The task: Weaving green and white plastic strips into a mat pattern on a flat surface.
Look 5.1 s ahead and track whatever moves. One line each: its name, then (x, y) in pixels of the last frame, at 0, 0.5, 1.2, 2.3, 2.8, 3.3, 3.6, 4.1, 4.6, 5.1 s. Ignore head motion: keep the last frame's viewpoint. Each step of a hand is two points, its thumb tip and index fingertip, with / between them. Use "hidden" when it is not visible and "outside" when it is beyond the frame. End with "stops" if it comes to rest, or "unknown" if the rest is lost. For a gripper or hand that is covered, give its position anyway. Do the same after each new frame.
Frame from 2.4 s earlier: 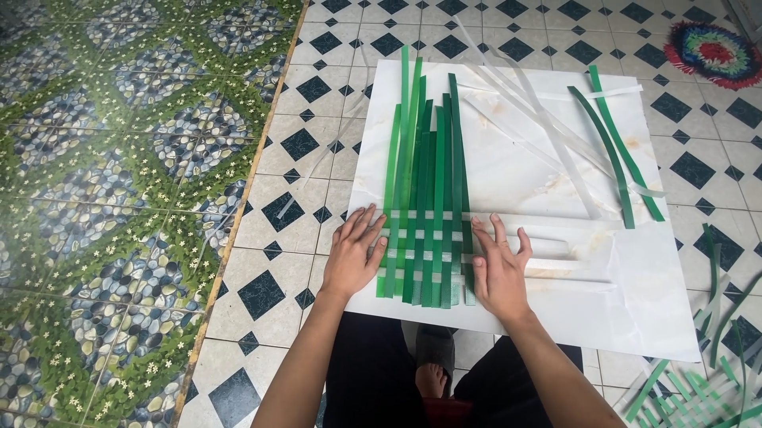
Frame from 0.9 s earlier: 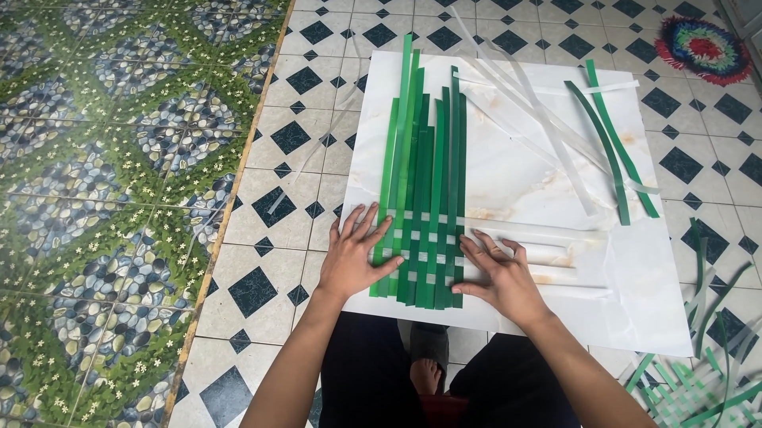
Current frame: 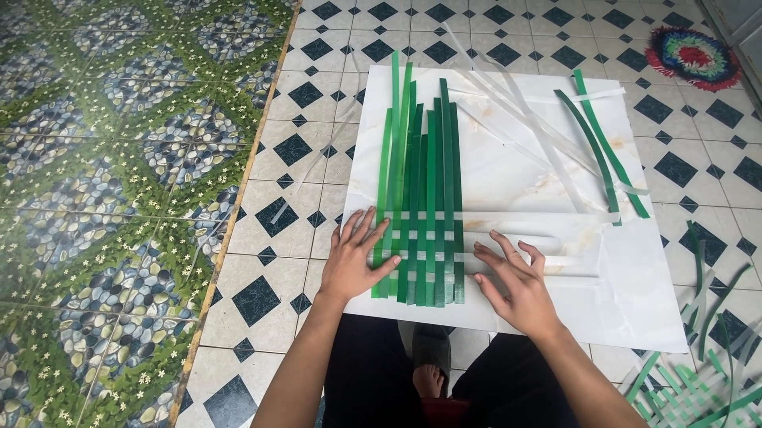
left hand: (400, 261)/(390, 222) (399, 259)/(389, 220) (400, 262)/(390, 223) (364, 233)/(353, 207) (362, 234)/(354, 209) (365, 235)/(357, 210) (363, 235)/(355, 211) (363, 235)/(354, 211) (366, 231)/(356, 207) (371, 224)/(362, 201)
right hand: (475, 274)/(474, 257) (484, 289)/(480, 281) (465, 281)/(463, 271) (554, 278)/(546, 304) (555, 278)/(547, 305) (554, 278)/(541, 301) (556, 280)/(542, 302) (553, 280)/(548, 309) (661, 213)/(667, 211) (644, 187)/(657, 191)

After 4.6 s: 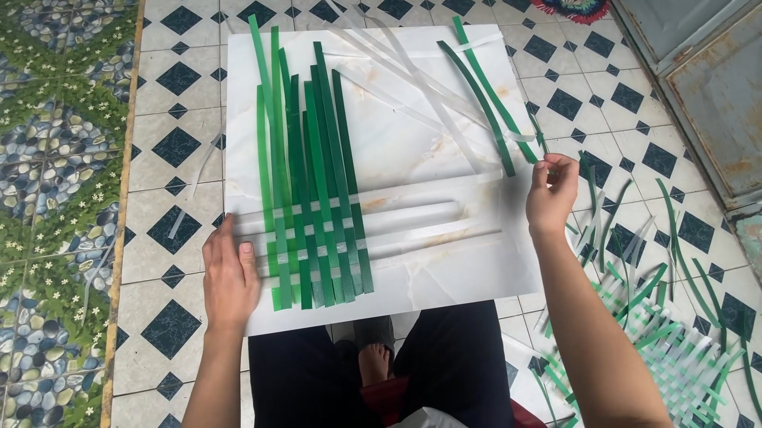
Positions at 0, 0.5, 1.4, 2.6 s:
bunch of loose green plastic strips: (491, 97) (492, 87) (582, 140) (520, 356)
right hand: (544, 162)/(548, 159) (529, 136)/(540, 138) (583, 181)/(582, 187) (519, 398)/(506, 395)

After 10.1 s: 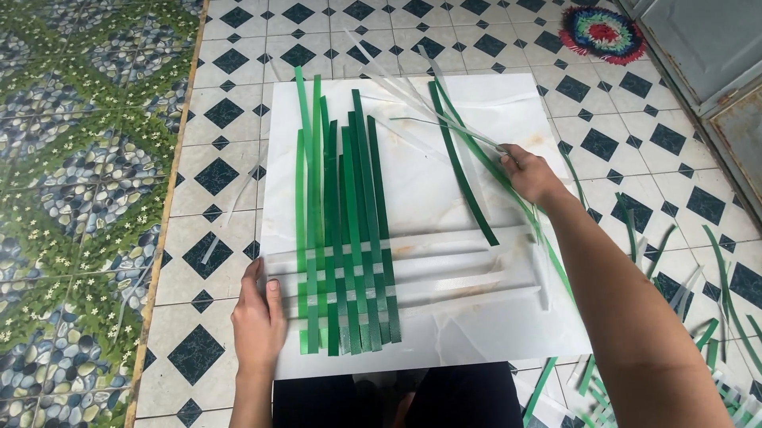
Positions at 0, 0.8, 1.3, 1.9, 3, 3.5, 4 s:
bunch of loose green plastic strips: (482, 160) (485, 167) (487, 171) (494, 173) stops
long white plastic strip: hidden (537, 172) (537, 172) (537, 172) (563, 211) (676, 215) (678, 192)
right hand: (505, 156)/(502, 148) (545, 157)/(533, 159) (536, 192)/(545, 194) (546, 182)/(552, 171) (598, 292)/(599, 288) (735, 316)/(713, 313) (705, 272)/(708, 265)

